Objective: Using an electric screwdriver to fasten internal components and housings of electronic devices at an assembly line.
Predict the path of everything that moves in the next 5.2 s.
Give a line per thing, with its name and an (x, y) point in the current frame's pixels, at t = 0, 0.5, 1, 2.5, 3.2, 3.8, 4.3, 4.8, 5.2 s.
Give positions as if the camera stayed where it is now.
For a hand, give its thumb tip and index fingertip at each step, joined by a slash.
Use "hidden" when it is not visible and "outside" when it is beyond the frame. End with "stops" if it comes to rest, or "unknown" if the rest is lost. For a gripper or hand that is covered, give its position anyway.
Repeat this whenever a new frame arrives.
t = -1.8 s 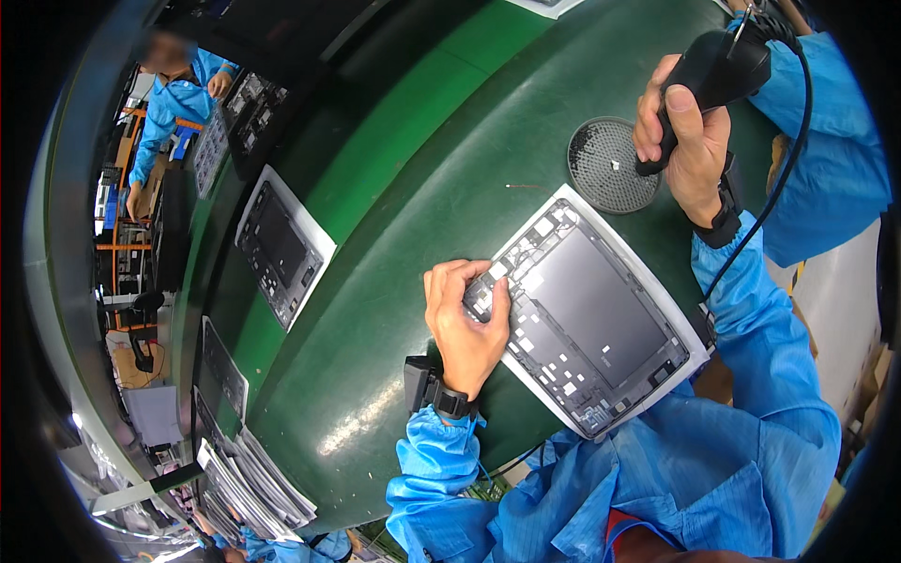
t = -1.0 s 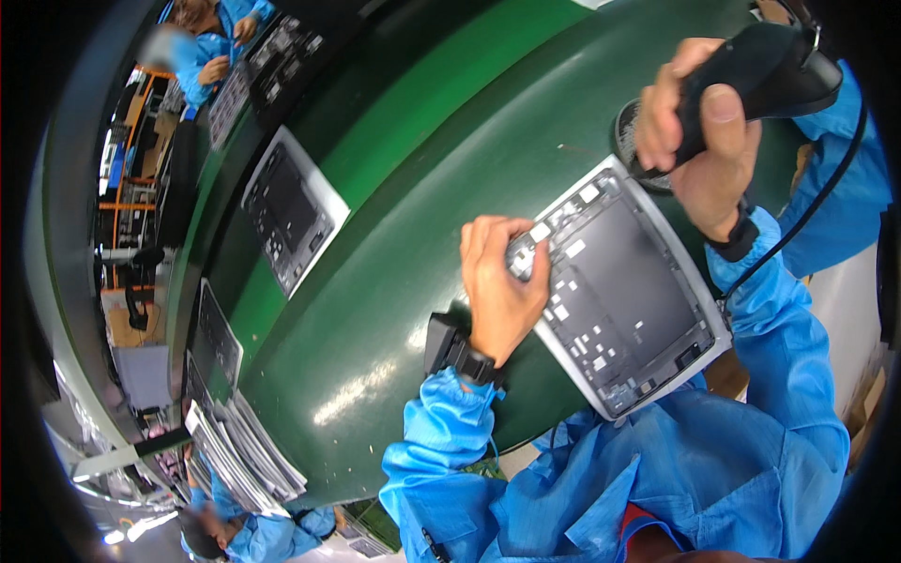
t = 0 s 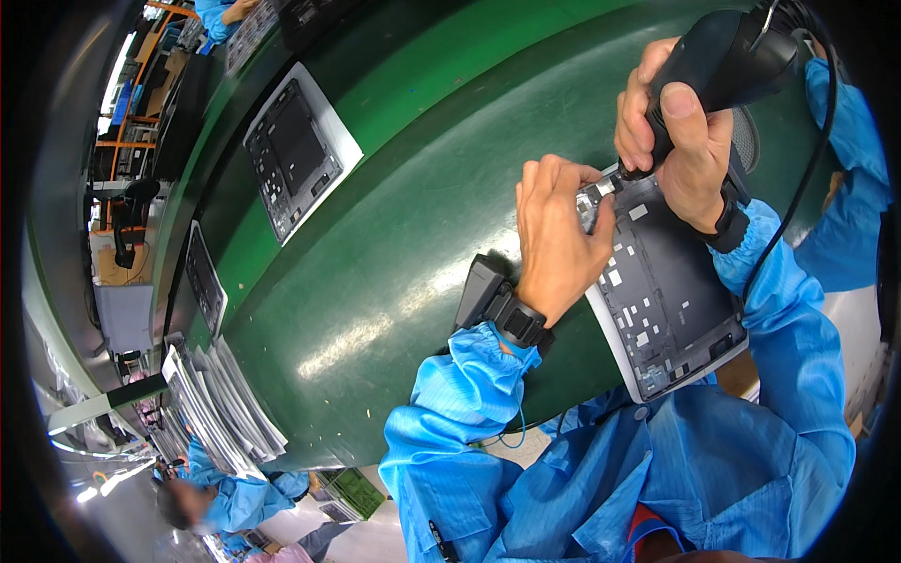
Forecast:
black corded electric screwdriver: (711, 73) (704, 81) (705, 86) (807, 85) (704, 78) (690, 79) (685, 87) (685, 97) (727, 59)
left hand: (605, 200)/(594, 180) (606, 199)/(596, 177) (603, 199)/(594, 177) (592, 204)/(586, 186) (613, 195)/(591, 175) (610, 196)/(592, 177) (612, 193)/(590, 176) (613, 196)/(590, 177) (612, 189)/(592, 155)
right hand: (678, 87)/(635, 69) (665, 104)/(631, 75) (645, 111)/(628, 87) (785, 72)/(759, 69) (662, 98)/(618, 70) (656, 102)/(615, 80) (632, 121)/(602, 89) (628, 126)/(604, 99) (676, 63)/(639, 40)

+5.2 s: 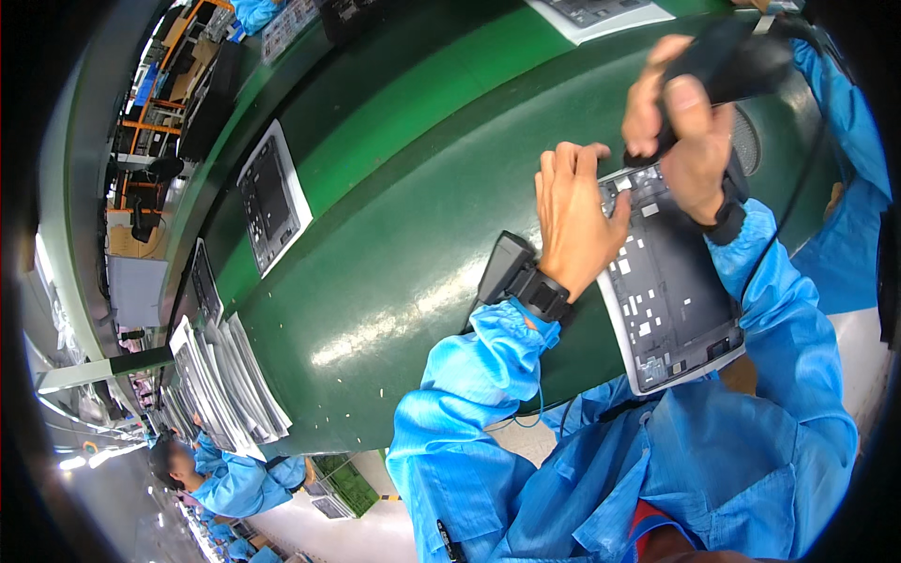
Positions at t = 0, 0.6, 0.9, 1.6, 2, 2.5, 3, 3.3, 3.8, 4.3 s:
black corded electric screwdriver: (718, 73) (841, 99) (837, 92) (830, 107) (821, 104) (831, 96) (828, 96) (825, 93) stops
tablet housing on white sheet: (670, 279) (675, 269) (683, 276) (478, 127) (423, 60) (390, 68) stops
tablet housing on white sheet: (597, 13) (597, 13) (597, 13) (597, 13) (597, 13) outside outside outside (656, 224) (682, 253)
left hand: (622, 190)/(606, 159) (627, 184)/(623, 170) (637, 202)/(639, 182) (395, 87)/(389, 72) (369, 25)/(368, 7) (568, 56)/(559, 44) (557, 51)/(551, 44) (547, 57)/(541, 49) (686, 340)/(690, 326) (618, 185)/(617, 162)
right hand: (675, 77)/(647, 58) (834, 88)/(814, 63) (828, 83)/(811, 57) (819, 96)/(801, 70) (820, 100)/(802, 76) (813, 86)/(801, 67) (808, 84)/(797, 67) (805, 78)/(797, 63) (811, 85)/(796, 67) (802, 81)/(785, 69)

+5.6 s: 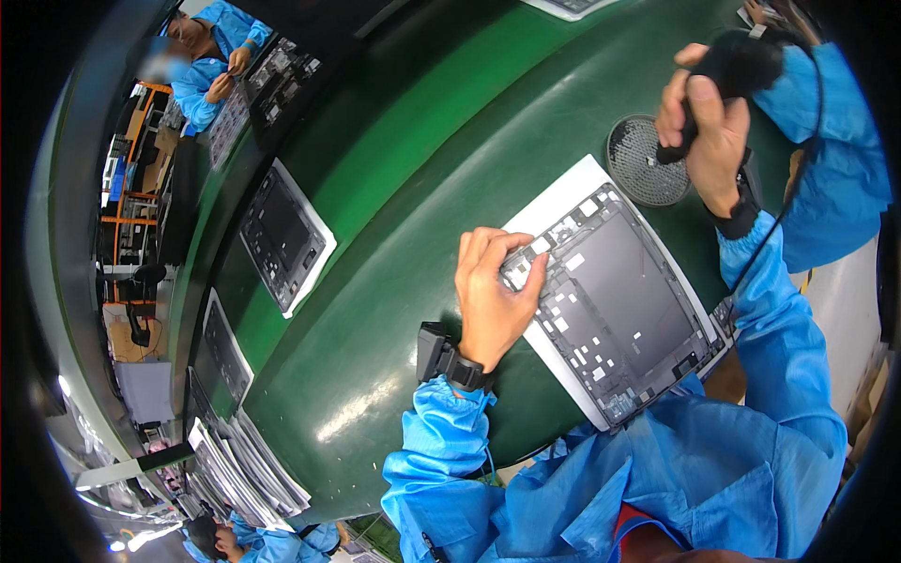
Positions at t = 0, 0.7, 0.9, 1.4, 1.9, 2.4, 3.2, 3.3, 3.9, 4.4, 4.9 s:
black corded electric screwdriver: (725, 79) (587, 135) (590, 134) (588, 138) (590, 149) (690, 90) (740, 87) (739, 87) (568, 140) (555, 149) (549, 158)
right hand: (704, 79)/(678, 67) (551, 163)/(531, 144) (551, 163)/(532, 148) (545, 173)/(530, 149) (540, 173)/(539, 192) (650, 88)/(624, 86) (711, 80)/(686, 85) (709, 82)/(687, 85) (518, 179)/(500, 157) (512, 185)/(495, 164) (501, 201)/(495, 176)

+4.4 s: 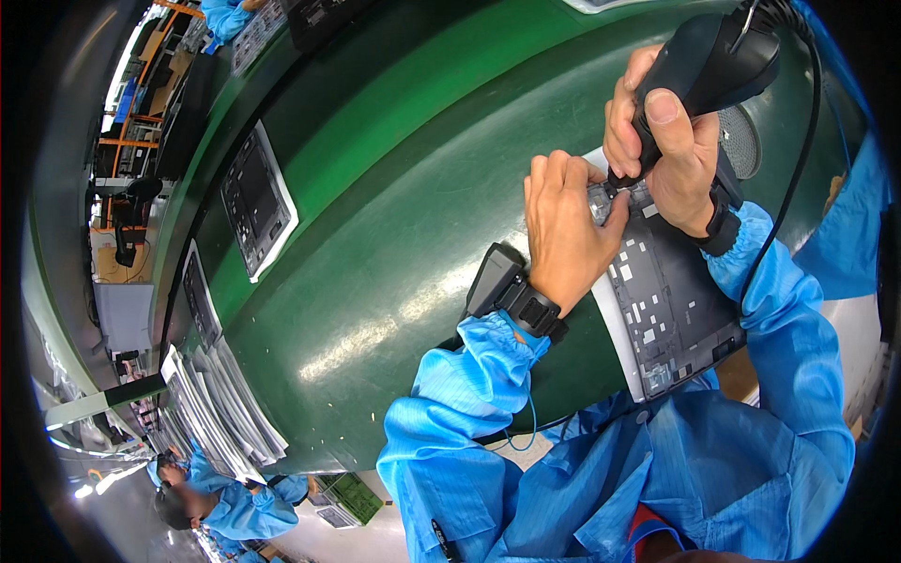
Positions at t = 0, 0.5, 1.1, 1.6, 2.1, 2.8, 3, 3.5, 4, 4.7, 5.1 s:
black corded electric screwdriver: (697, 77) (692, 83) (692, 90) (819, 93) (803, 90) (804, 100) (807, 96) (813, 113) (805, 110) (822, 107) (823, 97)
tablet housing on white sheet: (667, 289) (667, 289) (667, 289) (667, 289) (667, 289) (667, 289) (669, 267) (495, 152) (336, 103) stops
tablet housing on white sheet: (602, 4) (602, 4) (602, 4) (602, 4) (602, 4) (602, 4) (602, 4) (602, 4) (602, 4) (600, 113) (651, 249)
left hand: (620, 199)/(597, 178) (619, 198)/(599, 180) (620, 198)/(600, 179) (609, 202)/(594, 189) (606, 201)/(591, 188) (614, 183)/(594, 154) (630, 170)/(612, 133) (398, 100)/(395, 89) (405, 17)/(393, 6) (610, 229)/(615, 208) (690, 350)/(686, 329)
right hand: (658, 93)/(621, 78) (645, 105)/(618, 89) (630, 114)/(616, 109) (798, 76)/(771, 65) (781, 80)/(755, 68) (783, 85)/(760, 74) (788, 84)/(766, 69) (796, 101)/(772, 79) (799, 106)/(773, 82) (812, 91)/(791, 73) (812, 84)/(786, 68)

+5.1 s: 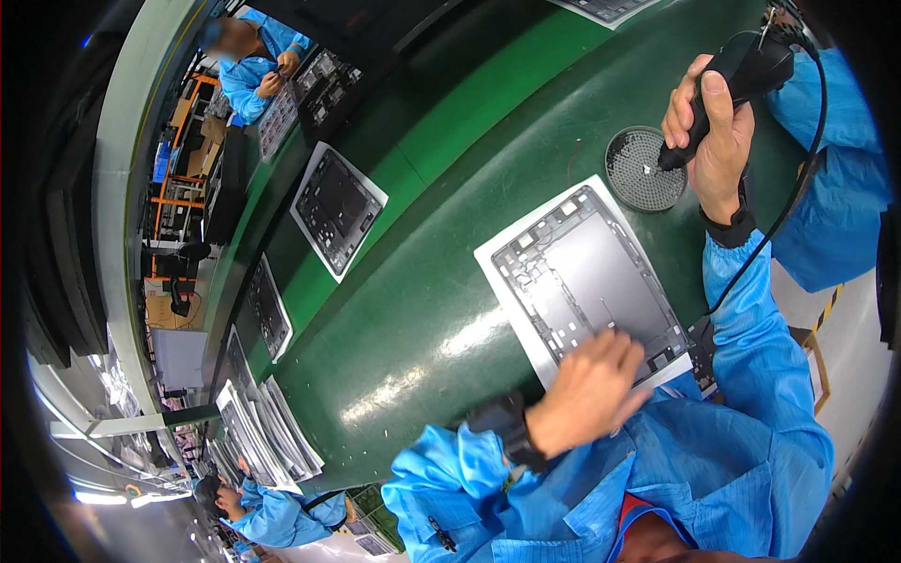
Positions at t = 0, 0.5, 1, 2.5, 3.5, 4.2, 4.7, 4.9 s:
black corded electric screwdriver: (732, 82) (750, 82) (727, 94) (540, 139) (547, 148) (709, 65) stops
tablet housing on white sheet: (587, 289) (598, 309) stops
left hand: (642, 373)/(632, 355) (653, 167)/(648, 161) (574, 175)/(576, 157) (541, 241)/(531, 228) (539, 244)/(530, 230) (529, 250)/(522, 234) unknown
right hand: (712, 75)/(685, 70) (727, 72)/(702, 66) (693, 98)/(681, 93) (509, 154)/(507, 159) (497, 177)/(505, 185) (684, 62)/(668, 59) stops

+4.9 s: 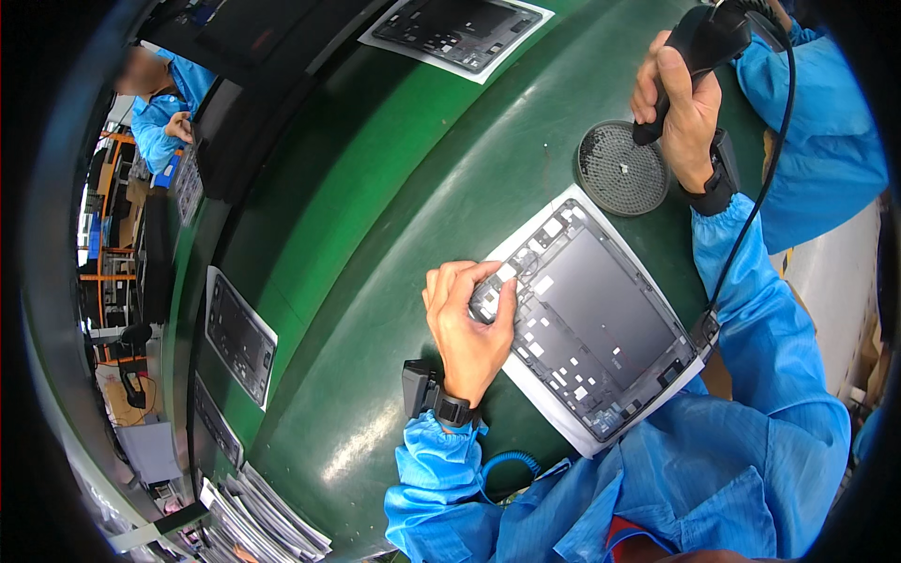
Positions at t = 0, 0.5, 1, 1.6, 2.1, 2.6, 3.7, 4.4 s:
black corded electric screwdriver: (694, 56) (552, 131) (497, 191) (495, 199) (493, 210) (653, 73) (722, 43) (719, 29)
tablet housing on white sheet: (584, 318) (584, 318) (584, 318) (584, 318) (584, 318) (593, 321) (299, 215) (299, 215)
tablet housing on white sheet: (456, 31) (456, 31) (456, 31) (456, 31) (456, 31) (456, 31) (408, 40) (522, 160)
left hand: (507, 284)/(495, 268) (517, 276)/(496, 267) (520, 275)/(492, 269) (516, 276)/(495, 269) (518, 276)/(491, 268) (522, 250)/(501, 226) (447, 100)/(432, 93) (532, 262)/(530, 246)
right hand: (666, 51)/(648, 56) (495, 178)/(473, 149) (453, 237)/(441, 207) (449, 254)/(444, 222) (442, 262)/(443, 238) (627, 79)/(567, 58) (704, 41)/(687, 23) (692, 25)/(676, 13)

